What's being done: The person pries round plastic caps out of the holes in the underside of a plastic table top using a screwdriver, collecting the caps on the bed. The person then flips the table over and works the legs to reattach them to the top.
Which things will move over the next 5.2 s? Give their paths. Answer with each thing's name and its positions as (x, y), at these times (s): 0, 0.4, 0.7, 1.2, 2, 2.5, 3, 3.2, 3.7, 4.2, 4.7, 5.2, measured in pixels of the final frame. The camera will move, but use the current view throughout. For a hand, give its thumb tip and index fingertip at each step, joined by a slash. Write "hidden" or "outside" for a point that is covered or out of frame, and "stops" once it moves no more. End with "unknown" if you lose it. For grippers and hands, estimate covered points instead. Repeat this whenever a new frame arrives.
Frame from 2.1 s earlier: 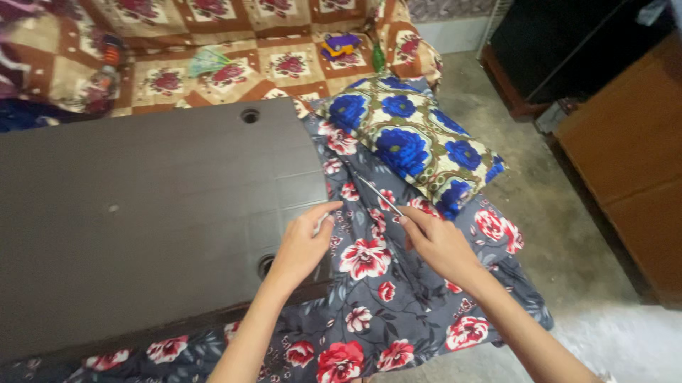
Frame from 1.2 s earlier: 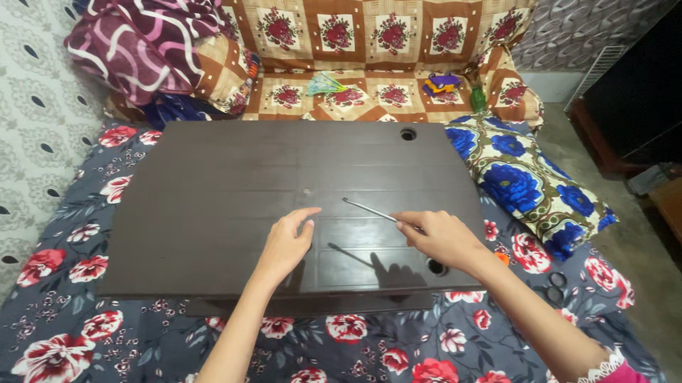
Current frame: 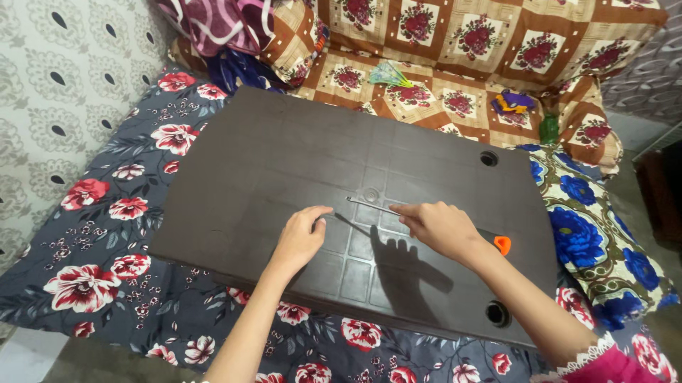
screwdriver with black and orange handle: (424, 220) (391, 194) (359, 170) (345, 143) (344, 132) (339, 125) (322, 128) (324, 129) (341, 136) (343, 130) (339, 133) (338, 147)
left hand: (322, 220)/(329, 209) (297, 195)/(306, 186) (272, 169)/(280, 159) (270, 154)/(277, 141) (295, 144)/(284, 114) (296, 149)/(283, 111) (297, 149)/(283, 112) (296, 150)/(282, 114) (294, 149)/(282, 112) (293, 149)/(282, 113) (292, 147)/(280, 111) (288, 130)/(285, 114)
right hand: (401, 220)/(392, 208) (373, 191)/(366, 181) (342, 166)/(337, 158) (330, 138)/(324, 129) (335, 129)/(318, 118) (326, 122)/(315, 113) (312, 133)/(315, 133) (306, 129)/(310, 120) (326, 134)/(322, 128) (333, 129)/(317, 122) (325, 134)/(314, 126) (322, 142)/(318, 136)

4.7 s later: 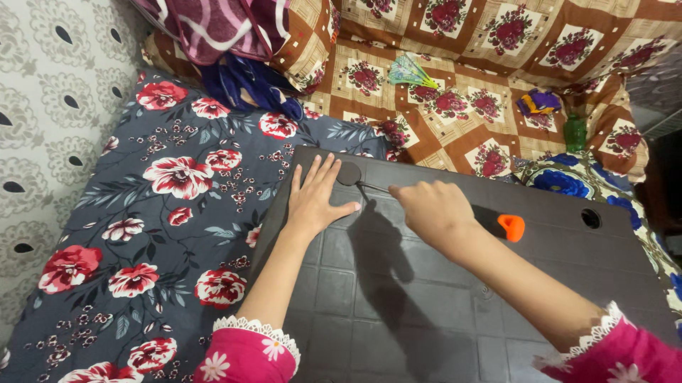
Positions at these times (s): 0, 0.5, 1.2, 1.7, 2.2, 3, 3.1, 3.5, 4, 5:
screwdriver with black and orange handle: (435, 204) (431, 220) (430, 205) (434, 217) (416, 196) (422, 226) (426, 227) (425, 221) (441, 231) (469, 272)
round dark plastic cap: (348, 173) (350, 174) (349, 173) (349, 173) (348, 171) (354, 173) (354, 172) (353, 168) (357, 175) (422, 251)
left hand: (358, 209)/(337, 160) (351, 187)/(344, 165) (349, 185)/(341, 163) (347, 184)/(340, 163) (346, 183)/(338, 163) (341, 181)/(345, 165) (338, 180)/(347, 166) (345, 166)/(342, 166) (338, 162)/(336, 164) (386, 221)/(383, 224)
right hand: (417, 207)/(395, 191) (410, 215)/(398, 201) (413, 205)/(393, 190) (417, 210)/(396, 199) (395, 198)/(394, 205) (408, 218)/(399, 206) (408, 216)/(397, 200) (399, 212)/(386, 200) (426, 217)/(411, 209) (443, 257)/(433, 245)

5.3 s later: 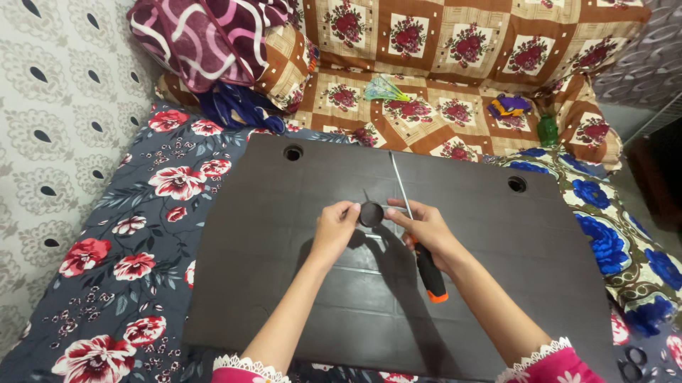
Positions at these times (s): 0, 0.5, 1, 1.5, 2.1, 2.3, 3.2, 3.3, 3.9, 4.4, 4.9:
screwdriver with black and orange handle: (416, 231) (465, 261) (522, 305) (581, 358) outside outside outside outside outside outside outside
round dark plastic cap: (371, 214) (426, 251) (483, 285) (551, 317) (676, 356) outside outside outside (633, 357) (611, 359) (621, 379)
left hand: (357, 204)/(359, 211) (407, 237)/(410, 243) (461, 272)/(457, 267) (525, 310)/(528, 297) (636, 340)/(632, 333) (666, 348)/(663, 340) (677, 363)/(671, 351) (666, 359)/(664, 346) (613, 357)/(609, 347) (598, 360)/(589, 351) (598, 363)/(588, 351)
right hand: (389, 214)/(389, 204) (438, 249)/(432, 241) (494, 285)/(486, 277) (558, 324)/(549, 315) outside/(679, 363) outside outside outside (653, 382)/(651, 377) outside/(634, 379) outside

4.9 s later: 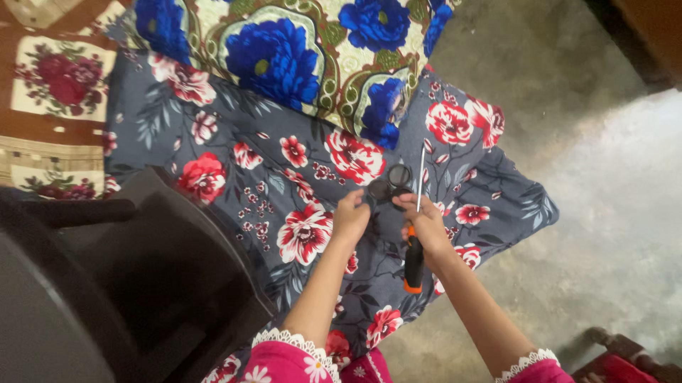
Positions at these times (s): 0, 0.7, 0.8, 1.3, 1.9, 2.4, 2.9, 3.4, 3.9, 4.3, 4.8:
screwdriver with black and orange handle: (416, 221) (431, 276) (431, 288) (390, 364) outside outside outside outside outside outside outside
left hand: (363, 206)/(359, 190) (366, 243)/(368, 214) (359, 255)/(362, 223) (255, 344)/(266, 297) outside outside outside outside outside outside outside
right hand: (408, 213)/(403, 200) (417, 261)/(408, 242) (418, 271)/(405, 250) (367, 332)/(349, 307) outside outside outside outside outside outside outside

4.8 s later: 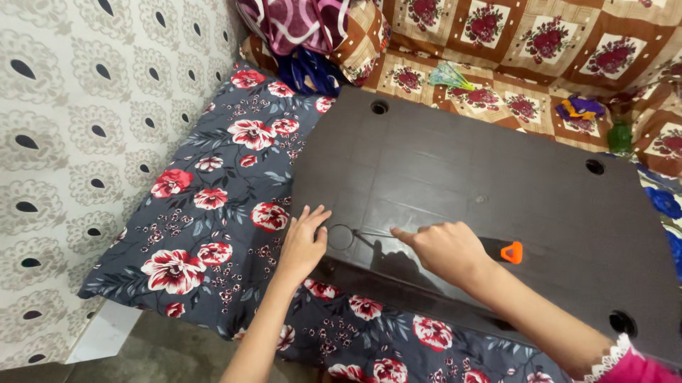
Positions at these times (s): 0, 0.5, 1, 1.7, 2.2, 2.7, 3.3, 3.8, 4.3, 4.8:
screwdriver with black and orange handle: (432, 243) (431, 235) (413, 239) (437, 226) (422, 254) (430, 249) (437, 246) (432, 257) stops
left hand: (323, 230)/(328, 213) (355, 257)/(334, 208) (355, 267)/(330, 208) (355, 267)/(332, 209) (356, 268)/(331, 210) (355, 268)/(349, 221) (355, 261)/(350, 232) (353, 255)/(348, 231) (351, 250)/(347, 229) (349, 250)/(347, 226)
right hand: (423, 245)/(392, 227) (416, 243)/(392, 220) (390, 241)/(385, 223) (419, 235)/(396, 223) (410, 256)/(388, 231) (415, 252)/(393, 237) (426, 251)/(392, 232) (411, 259)/(394, 244) (419, 261)/(394, 242) (423, 260)/(398, 239)

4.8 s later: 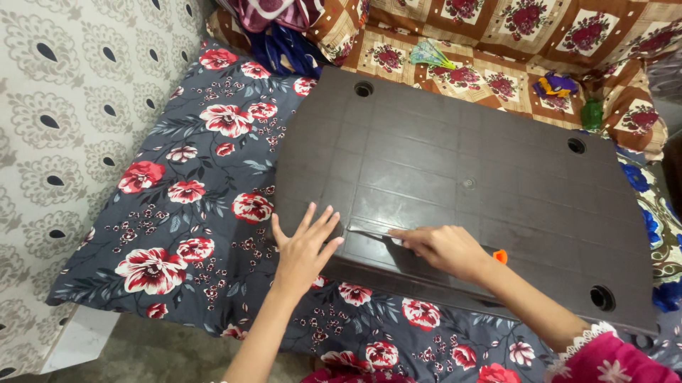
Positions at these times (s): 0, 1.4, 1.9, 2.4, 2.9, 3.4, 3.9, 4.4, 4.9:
screwdriver with black and orange handle: (426, 244) (424, 260) (479, 270) (561, 298) (633, 317) outside outside outside outside
round dark plastic cap: (331, 231) (353, 221) (431, 240) (513, 267) (588, 277) (655, 290) outside outside outside
left hand: (339, 242)/(336, 217) (345, 213)/(348, 214) (423, 228)/(424, 232) (501, 253)/(499, 253) (568, 266)/(562, 261) (636, 275)/(630, 271) (681, 291)/(676, 306) outside outside
right hand: (415, 248)/(389, 228) (403, 246)/(393, 241) (456, 251)/(444, 243) (535, 279)/(522, 273) (610, 291)/(594, 285) (670, 305)/(654, 299) outside outside outside

